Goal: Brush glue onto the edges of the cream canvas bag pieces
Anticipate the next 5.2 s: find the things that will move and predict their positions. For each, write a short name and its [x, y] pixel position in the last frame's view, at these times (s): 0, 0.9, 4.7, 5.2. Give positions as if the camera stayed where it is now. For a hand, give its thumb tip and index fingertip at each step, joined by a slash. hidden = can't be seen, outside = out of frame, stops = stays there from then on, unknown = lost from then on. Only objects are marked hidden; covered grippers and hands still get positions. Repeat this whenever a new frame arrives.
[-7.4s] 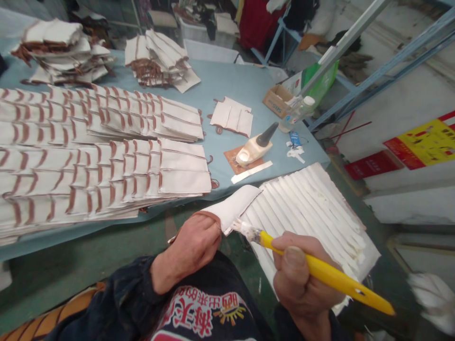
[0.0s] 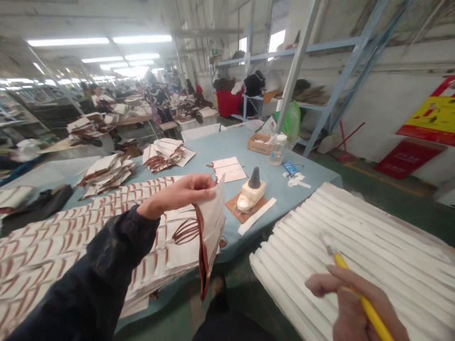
yellow-handled glue brush: hidden outside [262, 211] [264, 211]
cream canvas bag pieces with brown trim: [211, 232] outside hidden [220, 274]
left hand: [218, 196]/[209, 196] outside/[206, 331] unknown

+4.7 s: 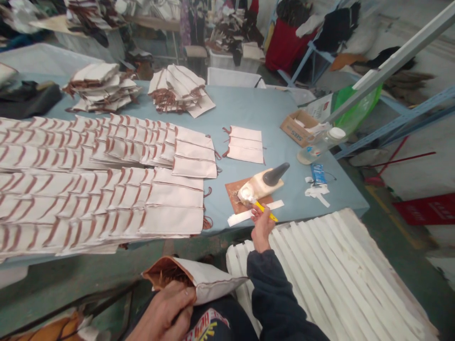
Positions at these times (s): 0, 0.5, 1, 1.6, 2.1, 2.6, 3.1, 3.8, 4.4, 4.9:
yellow-handled glue brush: [262, 208] [265, 215] [254, 311] outside outside outside outside outside hidden hidden
cream canvas bag pieces with brown trim: hidden [189, 283] [153, 294] [143, 281] [172, 302] [197, 312] [189, 321] [172, 327] outside outside
right hand: [259, 203]/[259, 203] [269, 209]/[264, 211] [268, 292]/[258, 295] outside outside outside outside outside unknown

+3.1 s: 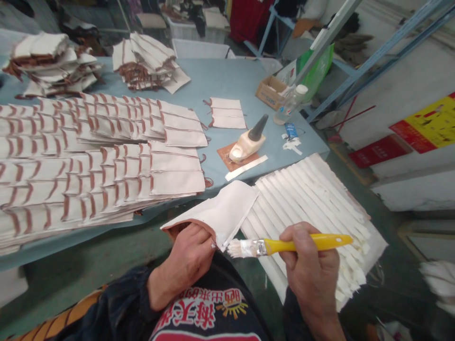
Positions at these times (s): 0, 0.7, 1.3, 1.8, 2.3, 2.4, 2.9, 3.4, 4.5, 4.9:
yellow-handled glue brush: [290, 245] [261, 269] [286, 267] [289, 274] [298, 307] [308, 323] [259, 310] [286, 263] [285, 300] [265, 294]
cream canvas bag pieces with brown trim: [215, 216] [204, 223] [222, 275] [226, 277] [224, 285] [223, 285] [222, 278] [216, 285] [208, 266] [206, 261]
left hand: [208, 241]/[221, 249] [196, 253]/[206, 263] [204, 274]/[200, 274] [206, 284]/[205, 281] [203, 286]/[204, 279] [202, 285]/[204, 277] [208, 289]/[209, 278] [196, 288]/[195, 279] unknown
right hand: [289, 222]/[279, 245] [260, 240]/[254, 267] [292, 251]/[270, 260] [286, 271]/[268, 267] [281, 304]/[273, 289] [293, 320]/[278, 300] [251, 302]/[238, 299] [296, 263]/[274, 250] [292, 283]/[268, 291] [283, 278]/[260, 288]

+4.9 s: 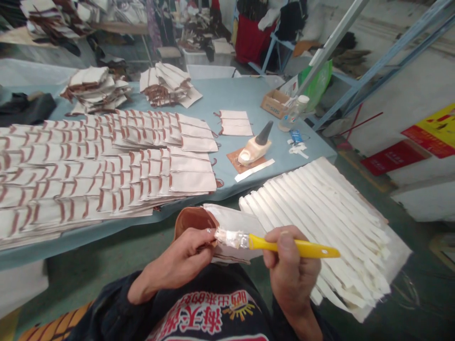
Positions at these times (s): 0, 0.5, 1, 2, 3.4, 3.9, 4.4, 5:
yellow-handled glue brush: [276, 245] [294, 242] [282, 232] [261, 205] [287, 244] [293, 217] [287, 202] [290, 197]
cream canvas bag pieces with brown trim: [224, 234] [232, 238] [229, 239] [227, 235] [231, 214] [235, 228] [237, 223] [236, 215]
left hand: [212, 250]/[213, 263] [224, 237]/[217, 242] [224, 230]/[218, 236] [235, 223]/[231, 230] [221, 232]/[225, 246] [230, 220]/[220, 231] [231, 208]/[214, 215] [227, 201]/[220, 210]
right hand: [290, 229]/[271, 245] [298, 226]/[279, 243] [277, 231]/[263, 231] [258, 203]/[251, 200] [286, 234]/[271, 239] [301, 206]/[283, 221] [279, 196]/[267, 200] [277, 188]/[266, 190]

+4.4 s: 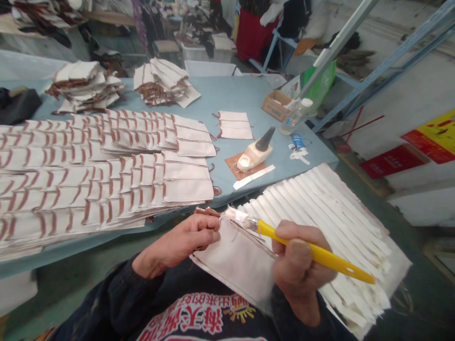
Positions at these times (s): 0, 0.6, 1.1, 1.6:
yellow-handled glue brush: [295, 244] [298, 234] [274, 261] [269, 260]
cream canvas bag pieces with brown trim: [235, 258] [234, 247] [228, 242] [226, 243]
left hand: [228, 239]/[209, 245] [224, 229]/[216, 237] [224, 228]/[220, 237] [226, 233]/[222, 242]
right hand: [286, 236]/[271, 237] [283, 221]/[270, 219] [266, 266]/[257, 257] [260, 255]/[248, 251]

